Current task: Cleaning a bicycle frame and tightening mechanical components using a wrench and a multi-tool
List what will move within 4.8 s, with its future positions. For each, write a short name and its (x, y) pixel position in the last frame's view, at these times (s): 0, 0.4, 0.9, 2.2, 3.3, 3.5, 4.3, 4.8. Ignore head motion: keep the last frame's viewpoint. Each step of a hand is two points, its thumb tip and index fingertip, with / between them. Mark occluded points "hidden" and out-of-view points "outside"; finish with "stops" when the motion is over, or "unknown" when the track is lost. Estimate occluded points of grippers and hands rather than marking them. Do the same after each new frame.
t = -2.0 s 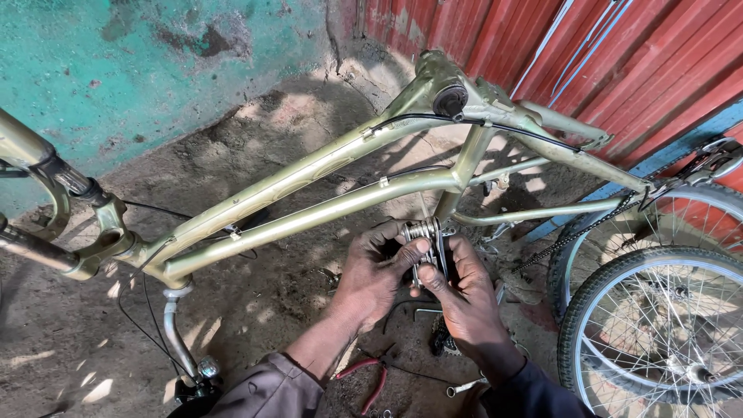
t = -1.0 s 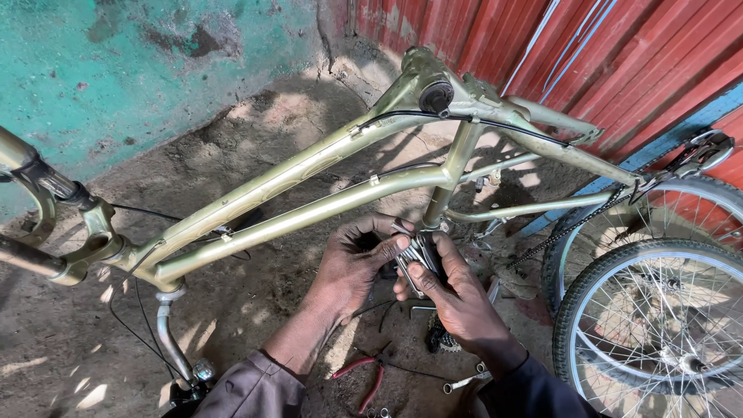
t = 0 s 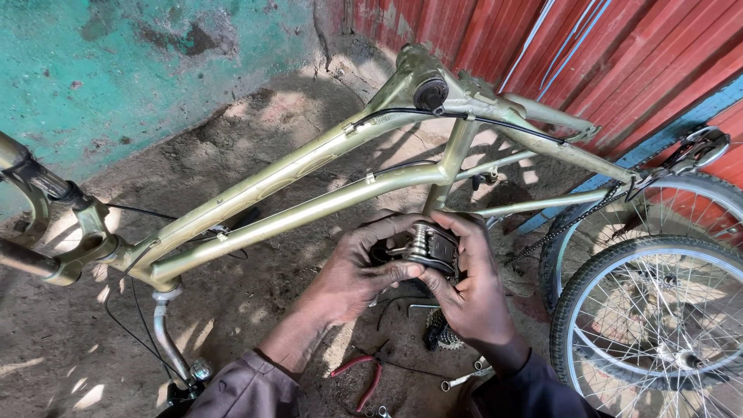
folding multi-tool: (431, 248) (434, 256) (431, 256) (433, 270) (427, 265) (436, 267) (434, 254) (422, 255)
splined metal socket tool: hidden (375, 255) (372, 252) (369, 250) (388, 267) (388, 271) hidden hidden
left hand: (414, 278)/(418, 221) (412, 293)/(428, 232) (413, 281)/(422, 238) (410, 272)/(419, 239) (440, 301)/(437, 249) (440, 306)/(439, 247) (426, 268)/(421, 249) (411, 246)/(408, 287)
right hand: (414, 272)/(437, 217) (421, 278)/(440, 232) (423, 282)/(428, 240) (461, 251)/(415, 241) (413, 294)/(414, 253) (402, 290)/(422, 260) (415, 277)/(430, 237) (410, 269)/(417, 234)

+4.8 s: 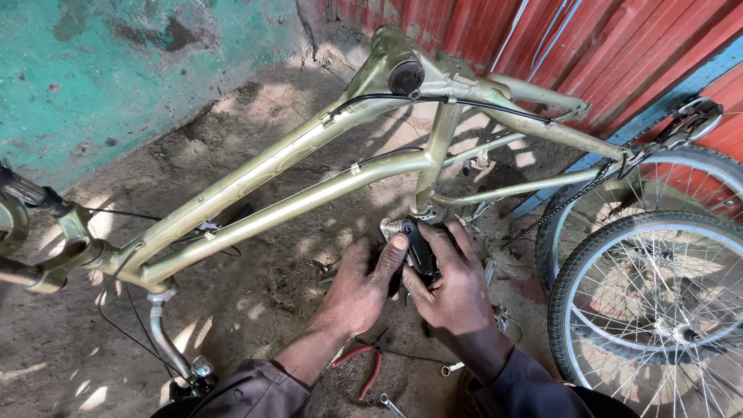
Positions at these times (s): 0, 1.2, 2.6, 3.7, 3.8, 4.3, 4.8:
folding multi-tool: (413, 247) (412, 263) (406, 284) (329, 245) (325, 258) (304, 247) (373, 238)
splined metal socket tool: hidden hidden hidden (347, 291) (348, 306) (358, 309) (443, 197)
left hand: (401, 238)/(401, 280) (406, 257)/(408, 266) (412, 259)/(397, 294) (297, 230)/(340, 239) (295, 236)/(345, 248) (285, 217)/(317, 220) (367, 194)/(386, 210)
right hand: (401, 262)/(408, 226) (424, 257)/(418, 238) (415, 271)/(403, 248) (369, 333)/(392, 272) (355, 347)/(370, 283) (373, 341)/(359, 329) (437, 239)/(448, 241)

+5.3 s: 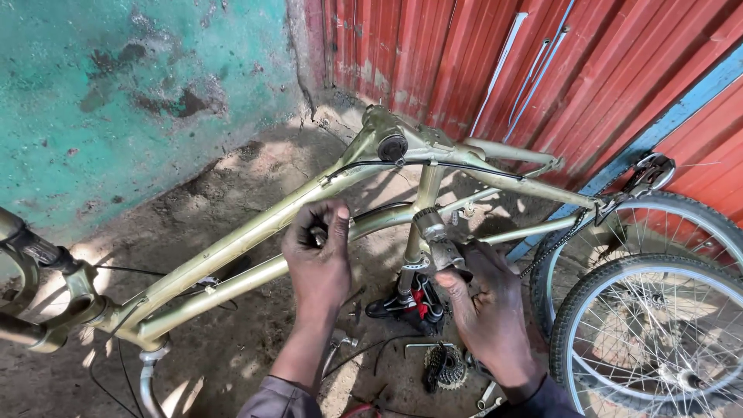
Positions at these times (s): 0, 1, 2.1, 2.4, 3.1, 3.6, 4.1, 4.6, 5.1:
folding multi-tool: (318, 236) (369, 224) hidden hidden (367, 200) hidden hidden hidden hidden
splined metal socket tool: (438, 239) (409, 171) (403, 163) stops
long steel wrench: (462, 274) (488, 192) (489, 166) (481, 172) (478, 176) (474, 173) (478, 175) stops
left hand: (349, 213)/(343, 216) (382, 207)/(383, 190) (417, 192)/(357, 143) (414, 190)/(356, 143) (421, 195)/(357, 142) (421, 192)/(353, 140) (423, 190)/(355, 144) (432, 198)/(358, 141) (425, 198)/(357, 138)
right hand: (433, 277)/(446, 276) (412, 210)/(427, 185) (418, 200)/(418, 164) (450, 194)/(483, 166) (437, 192)/(486, 177) (438, 195)/(480, 171) (435, 195)/(480, 169) (446, 196)/(480, 184) (450, 196)/(478, 175)

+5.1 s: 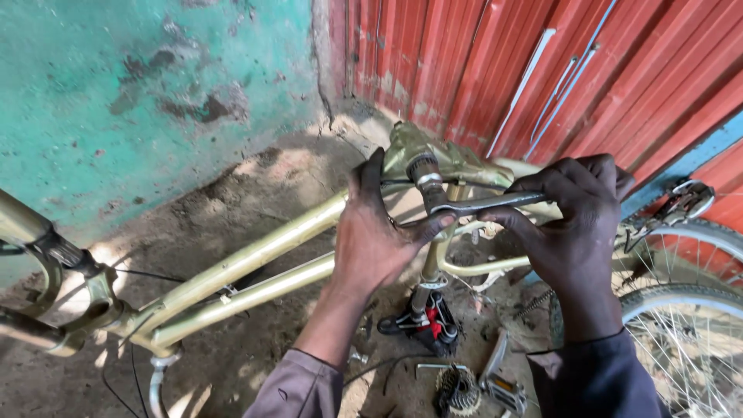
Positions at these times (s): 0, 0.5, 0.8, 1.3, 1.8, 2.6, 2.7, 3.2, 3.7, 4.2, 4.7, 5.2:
folding multi-tool: hidden hidden hidden hidden hidden hidden hidden hidden hidden hidden (383, 226) (326, 309)
splined metal socket tool: (430, 185) (428, 184) (429, 183) (428, 184) (428, 184) (427, 182) (426, 181) (423, 182) (421, 180) (425, 179) (427, 181) (427, 228)
long steel wrench: (509, 200) (513, 200) (511, 205) (507, 206) (509, 204) (512, 191) (511, 191) (504, 197) (503, 193) (504, 194) (502, 210) (503, 262)
left hand: (455, 219)/(382, 150) (456, 219)/(380, 150) (458, 219)/(382, 152) (455, 220)/(393, 158) (453, 219)/(383, 158) (449, 211)/(374, 157) (448, 212)/(376, 156) (446, 210)/(376, 153) (444, 211)/(376, 157) (444, 207)/(380, 154) (448, 221)/(375, 160) (281, 252)/(331, 260)
right hand: (480, 216)/(512, 195) (480, 220)/(508, 202) (478, 223)/(505, 208) (477, 225)/(504, 203) (480, 224)/(499, 206) (474, 212)/(505, 188) (471, 212)/(506, 188) (452, 212)/(505, 193) (452, 215)/(499, 190) (455, 214)/(496, 188) (453, 227)/(498, 209) (462, 274)/(502, 254)

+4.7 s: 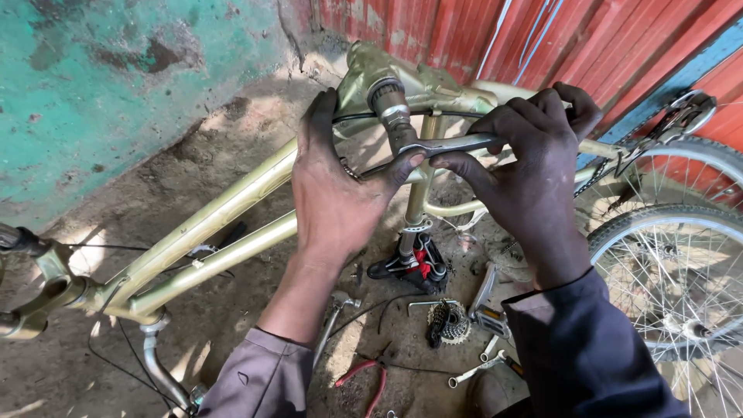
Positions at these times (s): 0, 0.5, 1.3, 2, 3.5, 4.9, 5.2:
folding multi-tool: (349, 171) (302, 264) (329, 378) (350, 374) (358, 294) (343, 308) (397, 266)
splined metal socket tool: (395, 115) (397, 169) (367, 312) (357, 293) (360, 225) (373, 243) (408, 256)
long steel wrench: (478, 142) (480, 199) (401, 370) (385, 328) hidden (385, 301) (392, 322)
left hand: (420, 159)/(334, 95) (247, 209)/(303, 213) (323, 311)/(351, 318) (358, 313)/(364, 307) (357, 222)/(379, 240) (362, 223)/(338, 231) (372, 221)/(384, 226)
right hand: (426, 165)/(475, 141) (436, 215)/(480, 191) (382, 340)/(374, 359) (396, 339)/(384, 332) (414, 237)/(400, 219) (396, 246)/(382, 268) (382, 267)/(382, 274)

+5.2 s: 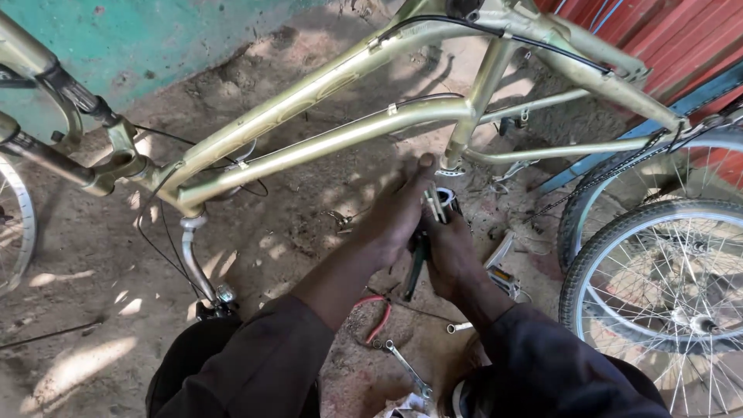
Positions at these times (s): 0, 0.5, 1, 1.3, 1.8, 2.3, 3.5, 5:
folding multi-tool: (432, 206) (445, 209) (452, 208) (447, 214) (418, 201) (396, 198) hidden (389, 255)
splined metal socket tool: (443, 199) (474, 195) (484, 195) (476, 201) (446, 191) (436, 177) hidden (425, 230)
long steel wrench: (418, 258) (436, 247) (447, 252) (444, 253) (441, 242) (447, 214) hidden (421, 258)
left hand: (417, 155)/(424, 166) (438, 192)/(433, 189) (427, 209)/(424, 196) (433, 216)/(435, 190) (428, 221)/(425, 199) (408, 196)/(407, 180) (409, 199)/(384, 198) (383, 223)/(403, 220)
right hand: (418, 205)/(415, 213) (448, 190)/(444, 198) (458, 196)/(454, 197) (450, 194)/(446, 200) (443, 197)/(433, 210) (433, 200)/(427, 194) (419, 283)/(432, 294) (392, 254)/(402, 242)

